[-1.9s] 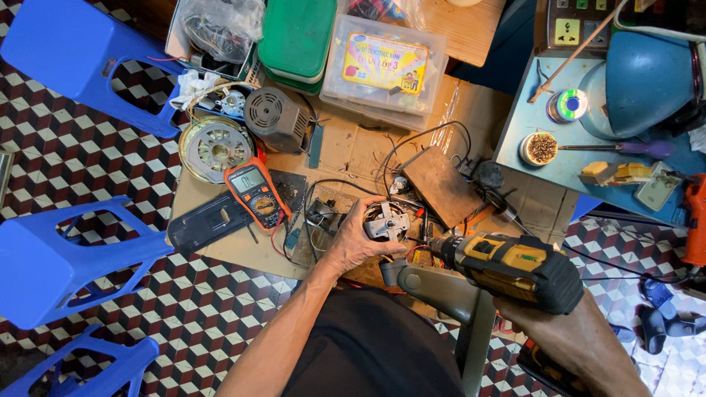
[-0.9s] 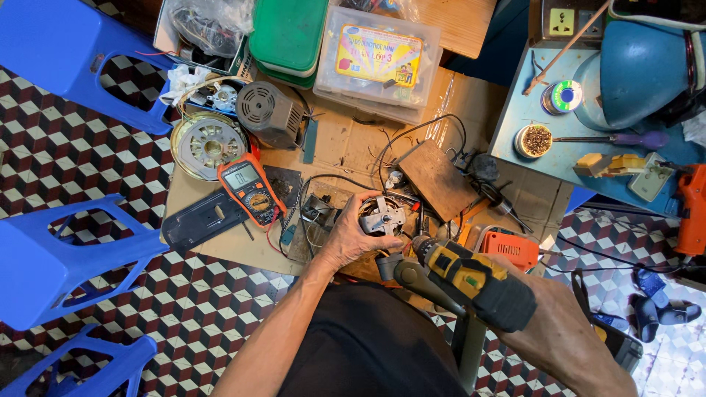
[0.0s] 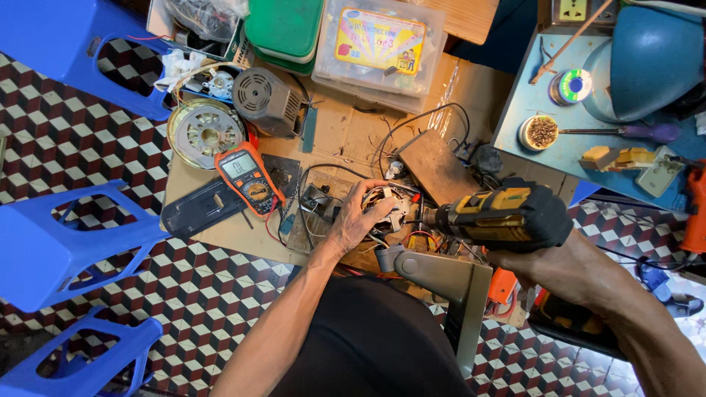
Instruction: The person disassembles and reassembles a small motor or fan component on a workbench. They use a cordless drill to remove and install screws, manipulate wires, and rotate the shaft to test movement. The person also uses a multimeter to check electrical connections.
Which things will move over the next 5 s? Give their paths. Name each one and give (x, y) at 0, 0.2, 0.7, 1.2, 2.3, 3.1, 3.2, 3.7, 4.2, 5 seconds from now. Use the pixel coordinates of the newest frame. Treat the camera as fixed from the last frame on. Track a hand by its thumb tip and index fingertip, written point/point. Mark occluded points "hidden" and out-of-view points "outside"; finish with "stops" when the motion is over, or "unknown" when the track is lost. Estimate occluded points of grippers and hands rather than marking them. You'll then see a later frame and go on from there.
yellow and black cordless drill: (502, 217) (500, 217) (498, 218) (489, 215) (481, 216) (495, 230) (511, 241) (497, 231) (489, 231) (487, 233)
small electric fan motor: (386, 210) (383, 212) (383, 213) (381, 213) (381, 210) (386, 198) stops
right hand: (487, 257)/(483, 242) (484, 258)/(484, 239) (483, 256)/(478, 233) (471, 257)/(462, 219) (476, 256)/(471, 226) (488, 267)/(476, 232) (496, 278)/(491, 246) (477, 272)/(480, 250) (471, 270)/(473, 247) (469, 269)/(468, 247)

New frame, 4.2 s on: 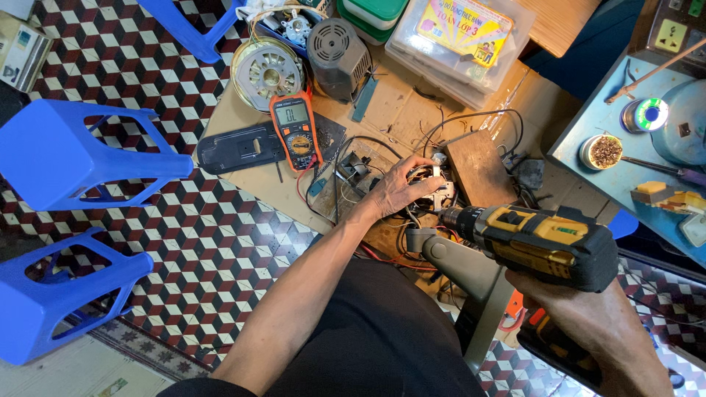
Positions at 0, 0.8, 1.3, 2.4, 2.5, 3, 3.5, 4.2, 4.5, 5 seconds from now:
yellow and black cordless drill: (537, 243) (536, 243) (527, 237) (501, 232) (500, 230) (490, 231) (686, 375) outside (598, 377) outside
small electric fan motor: (430, 187) (430, 187) (430, 189) (429, 189) (428, 188) (429, 188) (426, 198) (431, 209) (438, 213) (438, 213)
left hand: (439, 185)/(434, 167) (440, 184)/(433, 166) (439, 186)/(433, 168) (436, 185)/(427, 175) (437, 184)/(427, 173) (435, 183)/(425, 172) (430, 187)/(424, 171) (422, 198)/(427, 187) (465, 225)/(469, 217) (438, 206)/(438, 205)
right hand: (509, 275)/(514, 254) (508, 273)/(510, 253) (505, 271)/(506, 249) (502, 264)/(519, 257) (503, 264)/(518, 260) (504, 262)/(509, 228) (615, 385)/(631, 357) (582, 386)/(589, 379) (569, 370)/(568, 355) outside/(536, 389)

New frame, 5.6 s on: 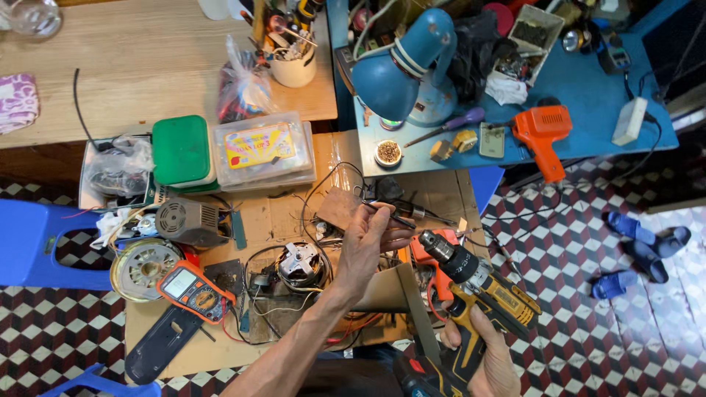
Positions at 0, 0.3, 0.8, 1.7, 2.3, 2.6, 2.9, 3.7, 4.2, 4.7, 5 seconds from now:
yellow and black cordless drill: (485, 292) (482, 273) (477, 272) (441, 286) (391, 320) (379, 333) (410, 336) (531, 249) (482, 199) (432, 192) (424, 180)
screwdriver bit: (383, 214) (370, 208) (372, 207) (362, 179) (363, 202) (335, 218) (353, 228) (470, 208) (423, 191) hidden hidden
left hand: (383, 210)/(392, 211) (367, 206)/(379, 205) (373, 208)/(386, 206) (363, 168)/(388, 193) (389, 220)/(385, 242) (370, 234)/(359, 260) (392, 238)/(385, 262) (393, 290)/(400, 284) (344, 342)/(350, 336) (341, 328)/(345, 330) (298, 332)/(303, 329)
right hand: (475, 309)/(462, 292) (473, 294)/(454, 278) (467, 291)/(439, 289) (407, 295)/(414, 277) (403, 310)/(418, 275) (391, 325)/(412, 279) (410, 333)/(449, 290) (520, 258)/(515, 261) (475, 208)/(475, 211) (422, 194)/(418, 172) (447, 202)/(449, 198)

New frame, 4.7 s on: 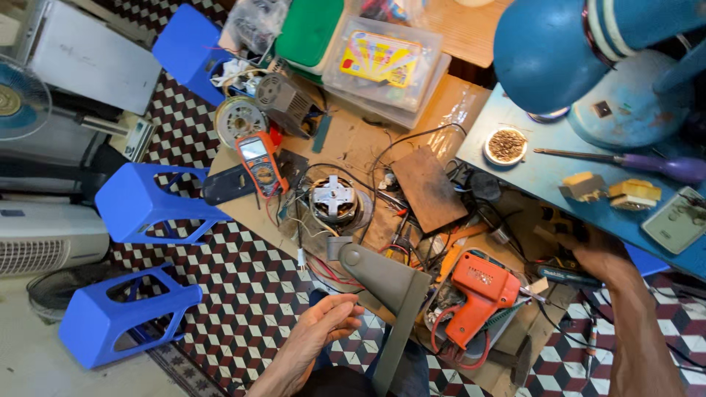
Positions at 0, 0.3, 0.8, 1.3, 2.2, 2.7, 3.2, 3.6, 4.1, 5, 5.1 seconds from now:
small electric fan motor: (334, 201) (334, 201) (334, 201) (347, 207) (340, 217) (350, 213) (320, 198) (325, 195) (319, 208) (306, 267) (296, 276)
grey plastic fan stand: (390, 282) (390, 282) (421, 306) (434, 312) (440, 321) (438, 319) (402, 300) stops
left hand: (343, 303)/(352, 303) (309, 274)/(320, 272) (300, 223)/(310, 217) (342, 232)/(383, 183) (344, 242)/(371, 193) (347, 245)/(367, 184) (339, 249)/(363, 188) (347, 244)/(367, 190) (340, 244)/(357, 178) (302, 297)/(367, 253) (299, 306)/(361, 261)
right hand: (551, 230)/(570, 200) (568, 271)/(579, 268) (341, 277)/(378, 239) (377, 284)/(380, 259) (384, 294)/(381, 259) (385, 291)/(391, 252) (328, 226)/(381, 188) (332, 220)/(380, 196) (343, 235)/(379, 205) (340, 309)/(387, 263) (386, 327)/(436, 321)

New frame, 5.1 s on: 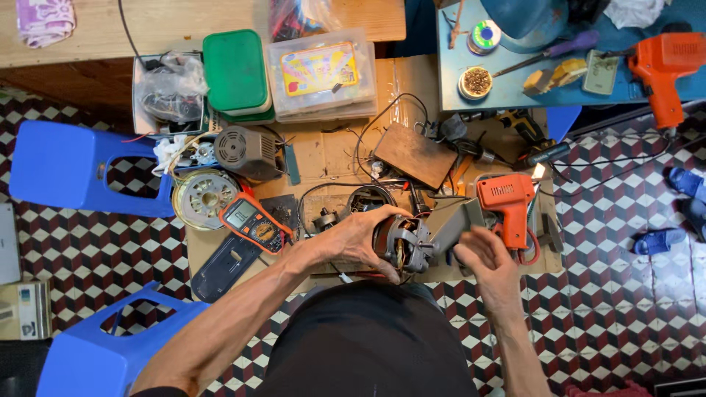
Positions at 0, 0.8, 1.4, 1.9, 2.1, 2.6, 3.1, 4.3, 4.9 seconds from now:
small electric fan motor: (404, 243) (368, 217) (359, 208) (311, 228) (291, 215) (329, 200) (343, 199) (370, 208) (367, 207)
grey plastic fan stand: (455, 226) (465, 231) (447, 221) (410, 221) (400, 209) (429, 211) (434, 211) (453, 218) (453, 216)
left hand: (393, 284)/(412, 218) (372, 231)/(365, 197) (351, 195)/(348, 182) (293, 221)/(298, 207) (277, 208)/(284, 196) (325, 184)/(327, 172) (341, 170)/(344, 177) (339, 243)/(342, 246) (349, 242)/(339, 238)
right hand: (457, 255)/(479, 229) (461, 233)/(452, 217) (442, 217)/(435, 206) (404, 229)/(395, 217) (400, 220)/(390, 207) (423, 216)/(419, 201) (423, 219)/(421, 208) (452, 221)/(445, 214) (453, 216)/(448, 210)

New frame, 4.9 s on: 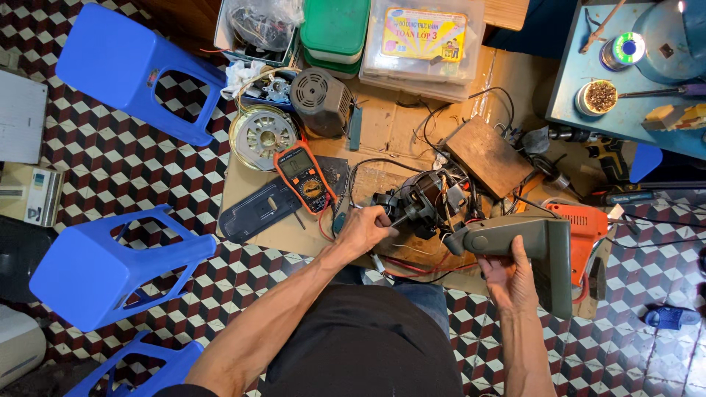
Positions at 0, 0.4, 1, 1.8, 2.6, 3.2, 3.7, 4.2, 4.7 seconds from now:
black wired fan switch box: (385, 204) (385, 204) (385, 204) (385, 204) (385, 209) (362, 220) (373, 221) (405, 162) (448, 160)
left hand: (396, 232)/(386, 225) (396, 233)/(384, 226) (394, 230)/(389, 233) (400, 240)/(384, 220) (378, 222)/(383, 192) (361, 234)/(367, 209) (375, 238)/(371, 218) (397, 149)/(400, 160) (450, 143)/(442, 158)
right hand: (517, 239)/(507, 231) (519, 240)/(508, 232) (518, 239)/(509, 232) (516, 238)/(507, 231) (516, 243)/(505, 237) (518, 242)/(505, 236) (514, 241)/(502, 236) (506, 242)/(497, 237) (475, 247)/(469, 244)

